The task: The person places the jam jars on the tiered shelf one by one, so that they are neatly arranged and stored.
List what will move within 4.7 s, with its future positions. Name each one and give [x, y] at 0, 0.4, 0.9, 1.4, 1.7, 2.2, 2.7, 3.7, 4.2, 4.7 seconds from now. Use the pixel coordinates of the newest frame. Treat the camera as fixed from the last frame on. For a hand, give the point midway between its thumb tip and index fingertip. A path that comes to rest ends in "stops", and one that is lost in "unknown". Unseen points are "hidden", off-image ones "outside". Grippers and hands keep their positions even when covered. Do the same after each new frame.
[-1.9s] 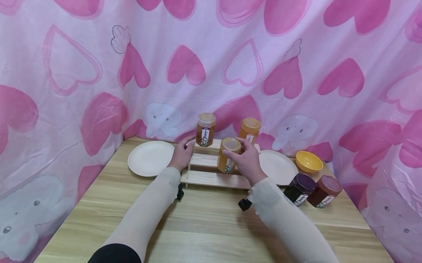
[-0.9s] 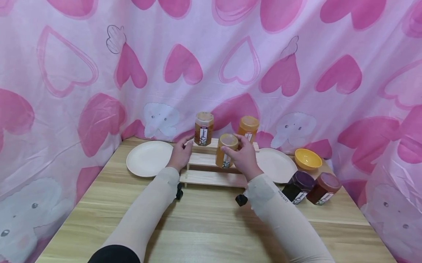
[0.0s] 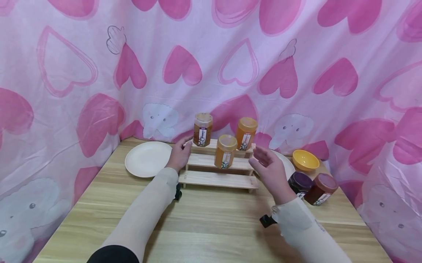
dark purple jam jar: [299, 186] [299, 186] [299, 186] [299, 186] [299, 186] [299, 186] [295, 189] [295, 188] [295, 189] [288, 186]
right hand: [254, 152] [282, 154] [307, 160] [313, 169] [310, 173] [308, 175] [306, 177] [302, 180] [301, 181] [293, 177]

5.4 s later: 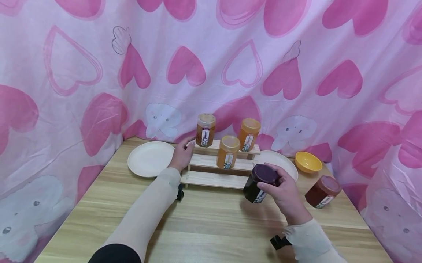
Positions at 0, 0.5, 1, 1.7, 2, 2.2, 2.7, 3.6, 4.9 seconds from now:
dark purple jam jar: [260, 183] [239, 180] [219, 179] [203, 173] [202, 172] stops
right hand: [262, 174] [238, 172] [218, 170] [201, 165] [200, 163] [199, 163] [200, 162] [246, 175] [337, 170]

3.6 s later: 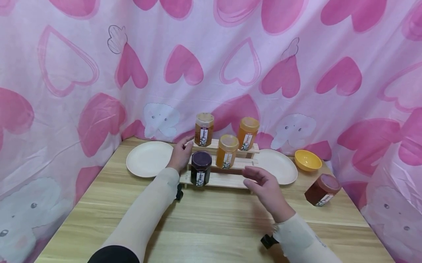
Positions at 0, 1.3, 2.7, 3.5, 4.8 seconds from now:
red jam jar: [322, 190] [322, 190] [322, 190] [310, 183] [251, 173]
right hand: [245, 174] [337, 168] [327, 181] [315, 172] [253, 162]

